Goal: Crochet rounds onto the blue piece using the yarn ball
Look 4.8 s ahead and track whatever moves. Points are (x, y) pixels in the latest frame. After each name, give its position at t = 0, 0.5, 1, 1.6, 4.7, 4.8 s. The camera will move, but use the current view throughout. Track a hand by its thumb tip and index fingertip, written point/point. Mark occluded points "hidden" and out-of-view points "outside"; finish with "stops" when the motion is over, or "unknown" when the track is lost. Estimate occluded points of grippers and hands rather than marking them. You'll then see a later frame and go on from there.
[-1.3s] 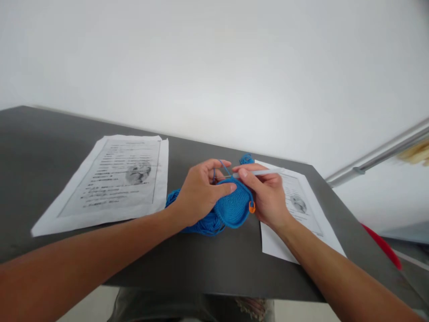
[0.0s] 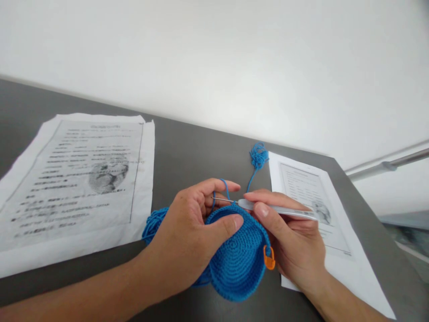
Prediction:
blue crochet piece with orange stitch marker: (237, 253) (234, 262) (231, 263) (231, 261) (225, 236) (226, 237)
gray-handled crochet hook: (266, 207) (271, 213) (279, 211) (301, 218) (275, 247) (279, 248)
left hand: (251, 222)/(242, 191) (254, 234)/(238, 183) (249, 235)/(238, 184) (246, 229)/(236, 185) (232, 207)/(244, 177) (234, 211)/(247, 180)
right hand: (255, 205)/(251, 200) (255, 212)/(251, 201) (273, 211)/(265, 204) (283, 219)/(276, 211) (290, 273)/(258, 249) (293, 262)/(263, 245)

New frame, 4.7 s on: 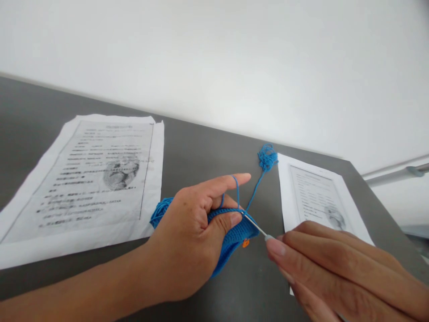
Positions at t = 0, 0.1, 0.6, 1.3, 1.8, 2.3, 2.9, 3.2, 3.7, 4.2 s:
blue crochet piece with orange stitch marker: (232, 237) (233, 238) (233, 246) (230, 242) (231, 235) (232, 233) (228, 265) (225, 260) (218, 253) (212, 252)
gray-handled crochet hook: (285, 252) (289, 253) (337, 240) (308, 224) (298, 241) (298, 261) (299, 295) (323, 270) (342, 272) (338, 278)
left hand: (240, 209)/(253, 178) (242, 212)/(256, 182) (250, 219)/(262, 189) (246, 216)/(262, 189) (245, 203)/(243, 173) (248, 198)/(244, 169) (272, 218)/(265, 171) (273, 227)/(265, 179) (257, 222)/(261, 190) (248, 230)/(256, 202)
right hand: (301, 280)/(267, 254) (305, 269)/(273, 249) (297, 235)/(293, 226) (302, 220)/(292, 213) (267, 222)/(270, 212) (263, 233)/(258, 223) unknown

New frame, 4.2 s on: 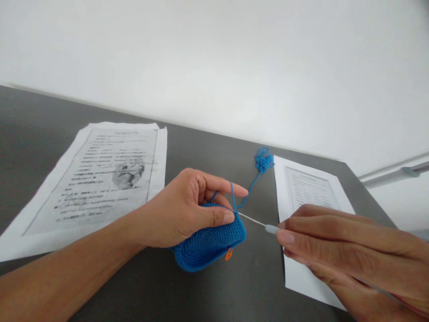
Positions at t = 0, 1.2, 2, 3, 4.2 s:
blue crochet piece with orange stitch marker: (210, 240) (217, 235) (227, 242) (225, 244) (224, 238)
gray-handled crochet hook: (312, 250) (291, 208) (278, 210) (309, 231) hidden
left hand: (242, 219)/(250, 197) (249, 207)/(253, 198) (261, 217)/(250, 186) (254, 219)/(240, 176) (267, 199)/(243, 171)
right hand: (303, 252)/(288, 238) (297, 203)/(281, 198) (276, 212)/(270, 197) (288, 231)/(280, 216) unknown

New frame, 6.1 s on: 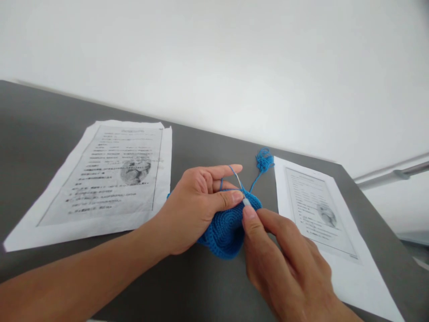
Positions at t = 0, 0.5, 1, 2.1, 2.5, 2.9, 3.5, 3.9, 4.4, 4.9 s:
blue crochet piece with orange stitch marker: (227, 226) (222, 216) (222, 222) (226, 219) (220, 221) (219, 224) (215, 228) (213, 228) (215, 230) (229, 226)
gray-handled crochet hook: (254, 217) (258, 222) (301, 240) (258, 224) (280, 226) (298, 223) (308, 234) (310, 237) (307, 215) (277, 199)
left hand: (265, 197)/(246, 169) (245, 190)/(238, 160) (242, 199)/(246, 174) (255, 191)/(240, 163) (250, 193)/(250, 166) (247, 195)/(250, 174) (241, 205)/(249, 191) (240, 206)/(249, 194) (243, 209)/(254, 201) (263, 207)/(248, 205)
right hand: (259, 232)/(240, 215) (268, 241)/(245, 221) (289, 238)/(266, 228) (248, 216)/(242, 204) (261, 226)/(268, 203) (276, 225)/(280, 205) (291, 232)/(276, 224) (290, 246)/(282, 240) (305, 213)/(291, 203) (275, 195)/(267, 190)

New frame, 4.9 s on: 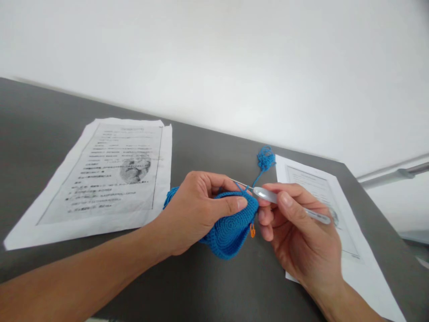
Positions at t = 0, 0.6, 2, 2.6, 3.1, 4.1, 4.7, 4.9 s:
blue crochet piece with orange stitch marker: (230, 226) (230, 231) (232, 235) (231, 236) (229, 236) (233, 228) (231, 227) (229, 226)
gray-handled crochet hook: (280, 199) (285, 206) (290, 212) (293, 213) (309, 222) (280, 225) (258, 220) (256, 218)
left hand: (265, 208)/(249, 205) (267, 213)/(250, 176) (268, 215)/(253, 181) (268, 219)/(251, 180) (260, 222)/(246, 179) (254, 199)/(241, 169) (272, 192)/(247, 171) (267, 197)/(245, 170)
right hand: (278, 196)/(269, 190) (280, 207)/(274, 194) (281, 212)/(276, 198) (285, 215)/(279, 203) (294, 224)/(289, 211) (257, 221)/(251, 207) (262, 239)/(245, 224) (258, 237)/(243, 218)

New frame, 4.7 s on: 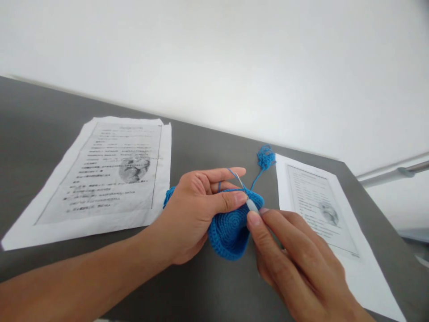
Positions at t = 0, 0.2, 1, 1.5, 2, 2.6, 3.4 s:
blue crochet piece with orange stitch marker: (231, 226) (229, 226) (223, 216) (223, 221) (230, 219) (229, 219) (222, 223)
gray-handled crochet hook: (259, 219) (257, 217) (274, 225) (317, 235) (284, 209) (282, 214) (294, 228)
left hand: (272, 191)/(248, 169) (268, 196)/(245, 169) (246, 195)/(245, 168) (245, 204)/(256, 183) (256, 197)/(252, 168) (255, 193)/(242, 170) (257, 198)/(254, 174)
right hand: (262, 238)/(245, 223) (258, 236)/(243, 217) (293, 250)/(267, 229) (293, 225)/(286, 225) (276, 203)/(270, 197) (268, 199)/(262, 196) (267, 226)/(277, 208)

